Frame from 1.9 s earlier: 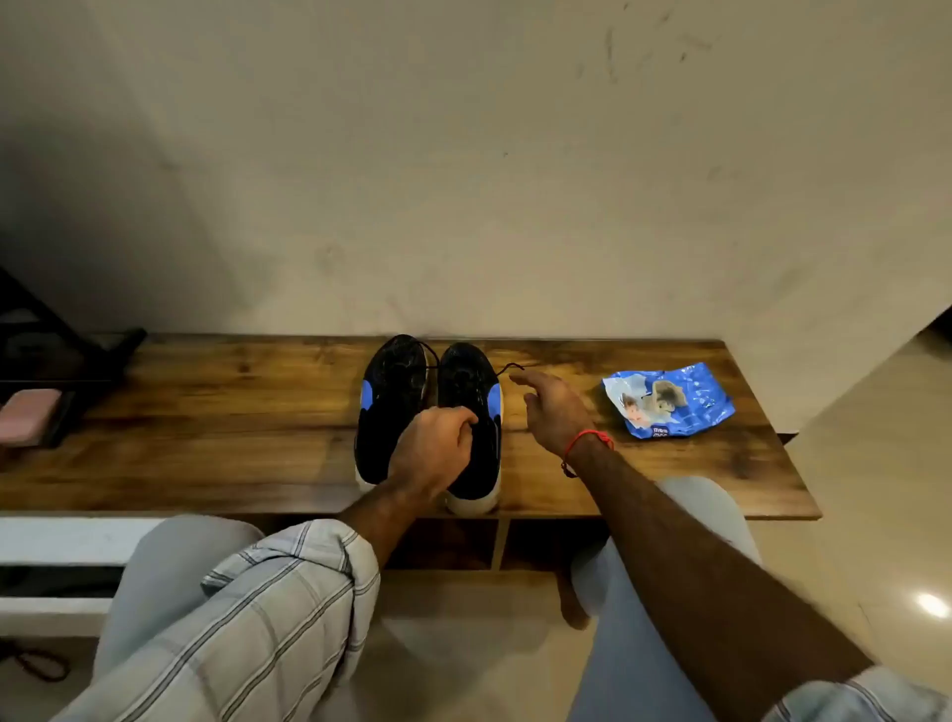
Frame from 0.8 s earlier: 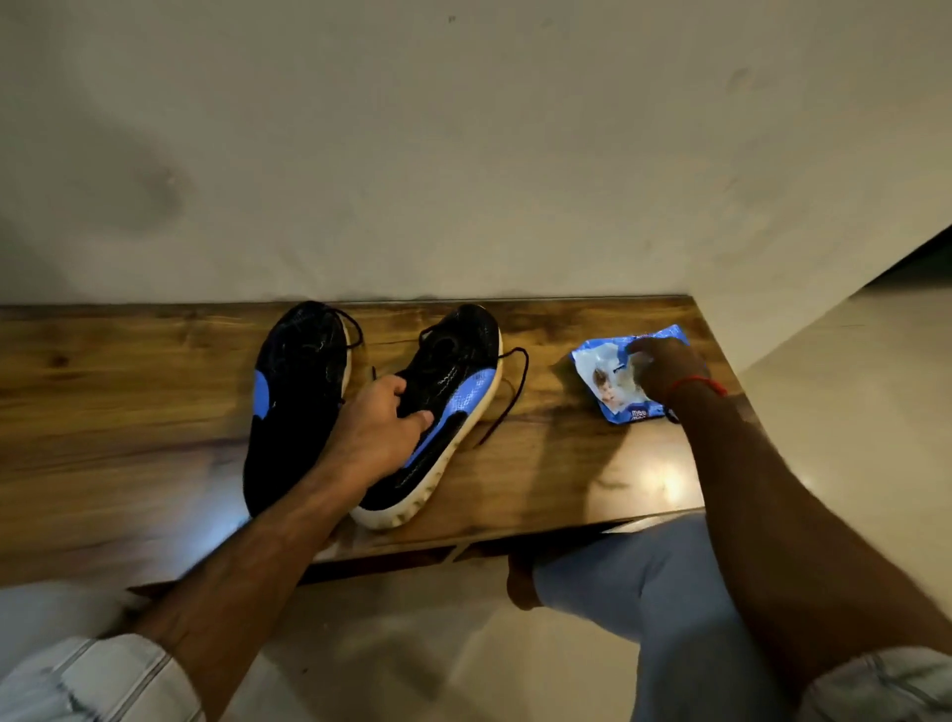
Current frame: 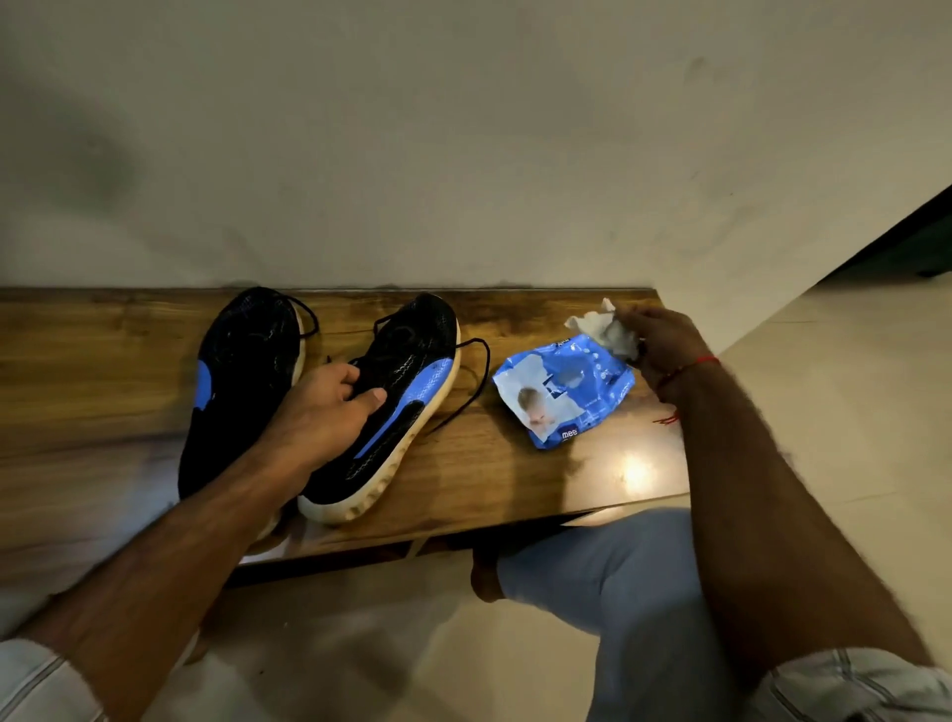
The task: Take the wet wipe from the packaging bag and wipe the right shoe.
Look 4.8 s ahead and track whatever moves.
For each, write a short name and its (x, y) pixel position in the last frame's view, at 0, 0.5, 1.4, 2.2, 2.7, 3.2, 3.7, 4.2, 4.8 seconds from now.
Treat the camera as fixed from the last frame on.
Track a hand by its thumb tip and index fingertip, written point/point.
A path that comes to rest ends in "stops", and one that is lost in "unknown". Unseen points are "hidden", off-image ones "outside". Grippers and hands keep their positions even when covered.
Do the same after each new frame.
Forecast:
black and blue sneaker: (393, 399) (402, 374) (385, 375) (397, 424) (404, 436) (381, 427) (390, 419) stops
white wet wipe: (604, 327) (512, 314) (350, 339) (430, 394) (451, 407) (456, 389) (444, 394) (445, 389) (358, 366)
left hand: (384, 388)/(365, 371) (368, 358)/(384, 370) (338, 350)/(369, 349) (398, 390)/(393, 412) (411, 377)/(407, 378) (355, 348)/(354, 315) (405, 413)/(381, 433) (389, 400)/(387, 412) (329, 312)/(371, 363)
right hand: (615, 314)/(616, 321) (528, 277)/(525, 284) (411, 393)/(363, 357) (440, 390)/(420, 387) (456, 396)/(440, 395) (469, 359)/(454, 358) (457, 347)/(449, 353) (452, 358)/(445, 353) (396, 415)/(375, 374)

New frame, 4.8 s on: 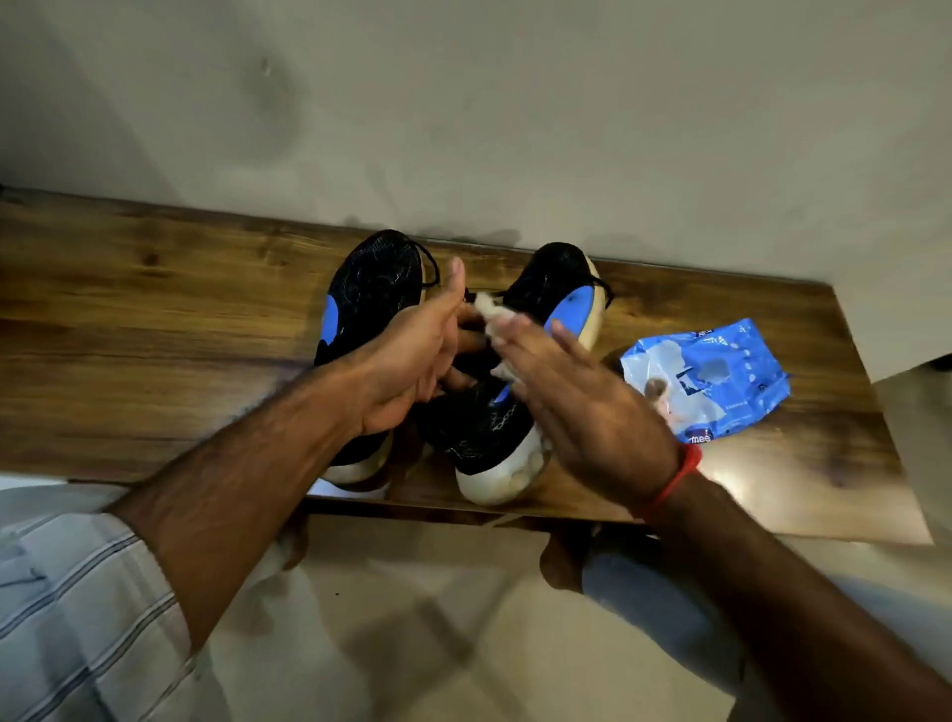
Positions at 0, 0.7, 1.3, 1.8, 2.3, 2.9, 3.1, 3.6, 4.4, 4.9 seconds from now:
black and blue sneaker: (510, 380) (512, 362) (508, 326) (509, 322) (501, 327) (501, 330) (517, 333) (512, 333) (515, 323) (518, 323)
white wet wipe: (495, 319) (530, 305) (463, 337) (500, 359) (497, 379) (500, 378) (453, 415) (479, 399) (457, 419) (461, 407)
left hand: (472, 255)/(493, 321) (449, 240)/(502, 307) (418, 228)/(486, 305) (426, 229)/(491, 295) (431, 219)/(489, 287) (440, 217)/(497, 289) (455, 230)/(489, 292) (451, 228)/(518, 303) (458, 223)/(495, 299) (459, 218)/(498, 306)
right hand: (523, 380)/(505, 332) (550, 346)/(539, 295) (476, 427)/(470, 348) (520, 368)/(512, 319) (525, 372)/(506, 359) (520, 365)/(504, 353) (481, 410)/(472, 394) (505, 387)/(492, 374) (476, 406)/(464, 393) (479, 399)/(471, 378)

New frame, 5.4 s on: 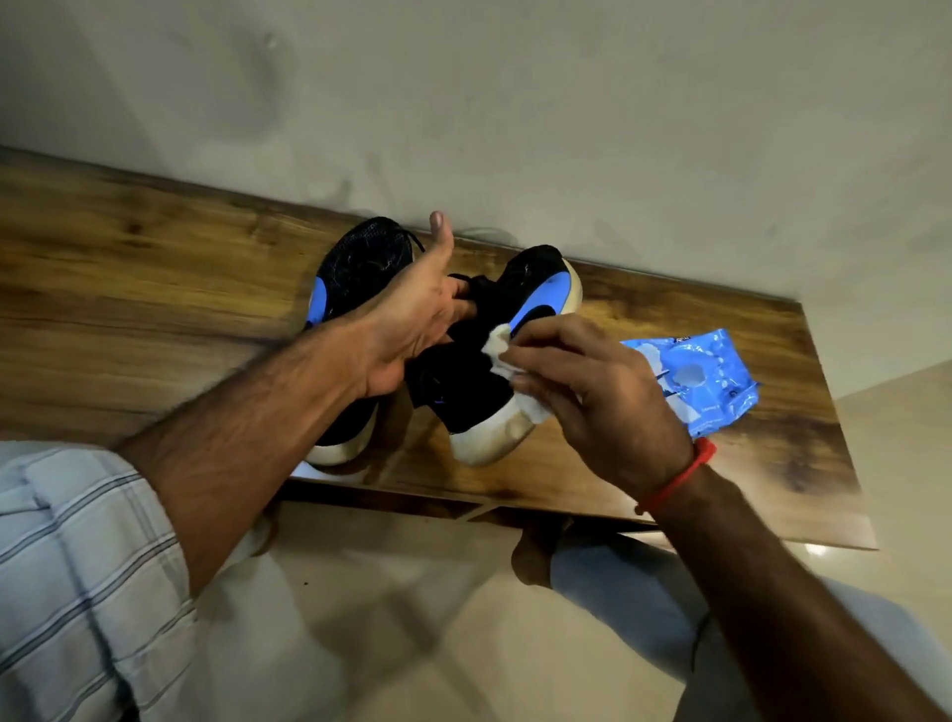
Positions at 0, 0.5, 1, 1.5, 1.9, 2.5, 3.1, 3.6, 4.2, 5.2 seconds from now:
black and blue sneaker: (488, 350) (500, 343) (495, 355) (523, 338) (526, 348) (519, 394) (502, 409) (535, 388) (526, 369) (531, 364)
white wet wipe: (506, 356) (450, 434) (508, 368) (453, 401) (459, 417) (567, 349) (488, 374) (570, 335) (494, 354) (574, 319)
left hand: (456, 212)/(483, 298) (467, 227)/(485, 305) (469, 224)/(487, 306) (481, 237)/(495, 313) (484, 252)/(496, 314) (488, 248)/(519, 327) (489, 272)/(512, 338) (481, 271)/(531, 349) (487, 262)/(514, 363) (467, 253)/(521, 327)
right hand: (519, 369)/(506, 343) (487, 415)/(459, 414) (543, 374)/(514, 360) (476, 401)/(460, 393) (488, 416)/(467, 411) (581, 335)/(559, 324) (518, 377)/(496, 371) (591, 329)/(568, 317) (524, 362)/(503, 356) (594, 312)/(582, 294)

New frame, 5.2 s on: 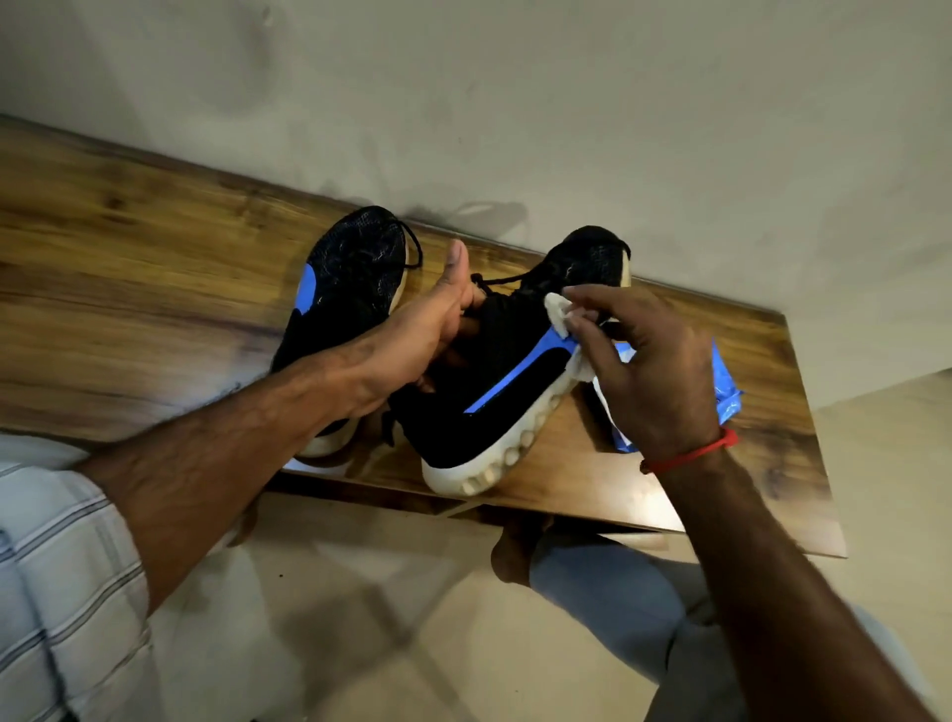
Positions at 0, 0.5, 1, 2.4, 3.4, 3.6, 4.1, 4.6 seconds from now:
black and blue sneaker: (518, 362) (526, 336) (502, 340) (506, 361) (521, 360) (520, 366) (520, 344) (514, 370)
white wet wipe: (562, 319) (449, 399) (483, 381) (581, 309) (557, 327) (537, 324) (569, 313) (631, 298)
left hand: (459, 246)/(510, 324) (471, 229)/(492, 307) (436, 225)/(491, 313) (455, 235)/(506, 321) (465, 254)/(496, 345) (478, 260)/(501, 349) (487, 265)/(500, 339) (516, 337)/(478, 351)
right hand: (583, 313)/(571, 294) (477, 398)/(460, 391) (511, 375)/(494, 381) (594, 289)/(581, 298) (571, 310)/(562, 320) (563, 325)/(547, 324) (584, 289)/(576, 302) (656, 291)/(640, 284)

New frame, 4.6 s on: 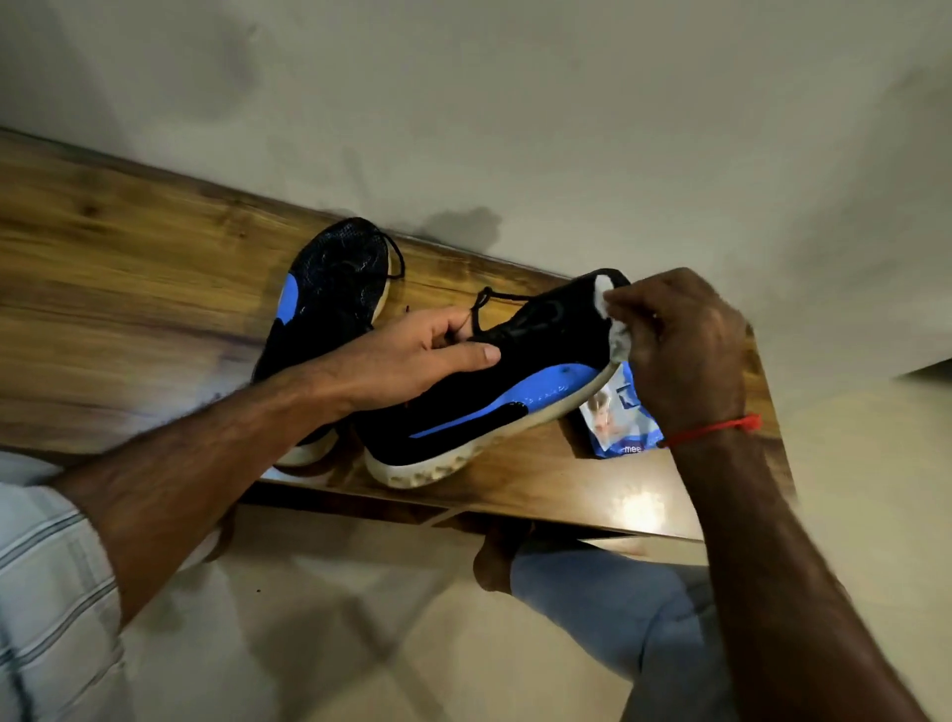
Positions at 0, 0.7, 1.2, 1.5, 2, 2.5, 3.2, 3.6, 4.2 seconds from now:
black and blue sneaker: (498, 380) (492, 380) (490, 394) (490, 396) (494, 400) (482, 388) (496, 350) (488, 372) (495, 391)
white wet wipe: (610, 310) (584, 323) (569, 337) (600, 329) (627, 321) (524, 352) (410, 428) (522, 346) (584, 321)
left hand: (500, 347)/(463, 361) (490, 347)/(456, 364) (494, 357)/(460, 374) (495, 361)/(462, 375) (495, 365)/(459, 381) (488, 341)/(457, 360) (471, 305)/(474, 330) (472, 311)/(481, 334) (486, 337)/(486, 355)
right hand: (633, 303)/(618, 296) (597, 319)/(587, 326) (578, 345)/(568, 347) (616, 333)/(604, 334) (643, 328)/(635, 317) (540, 360)/(528, 354) (434, 434)/(421, 430) (545, 361)/(531, 357) (604, 339)/(588, 331)

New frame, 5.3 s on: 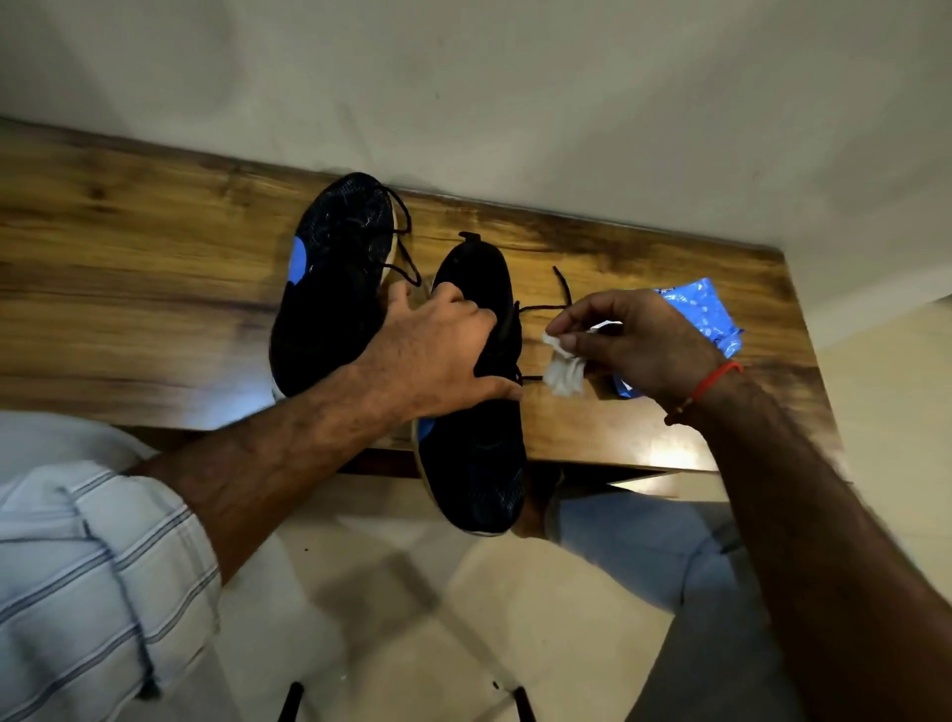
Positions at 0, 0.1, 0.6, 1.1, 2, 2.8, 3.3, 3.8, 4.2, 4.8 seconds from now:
black and blue sneaker: (476, 409) (476, 405) (458, 389) (463, 386) (475, 384) (473, 382) (475, 383) (479, 374) (476, 379) (473, 379)
white wet wipe: (564, 365) (555, 368) (465, 365) (471, 366) (511, 407) (486, 488) (505, 438) (436, 439) (456, 447) (444, 538)
left hand: (526, 391)/(483, 330) (524, 375)/(495, 320) (477, 320)/(495, 320) (479, 325)/(495, 318) (506, 320)/(473, 340) (494, 374)/(492, 304) (493, 374)/(497, 305) (490, 378)/(505, 311) (485, 376)/(506, 311) (481, 377)/(505, 314)
right hand: (565, 341)/(554, 334) (556, 341)/(548, 335) (468, 375)/(459, 370) (477, 358)/(476, 361) (505, 389)/(498, 387) (500, 516)/(490, 512) (518, 444)/(508, 446) (456, 444)/(439, 443) (477, 456)/(459, 454) (468, 536)/(452, 536)

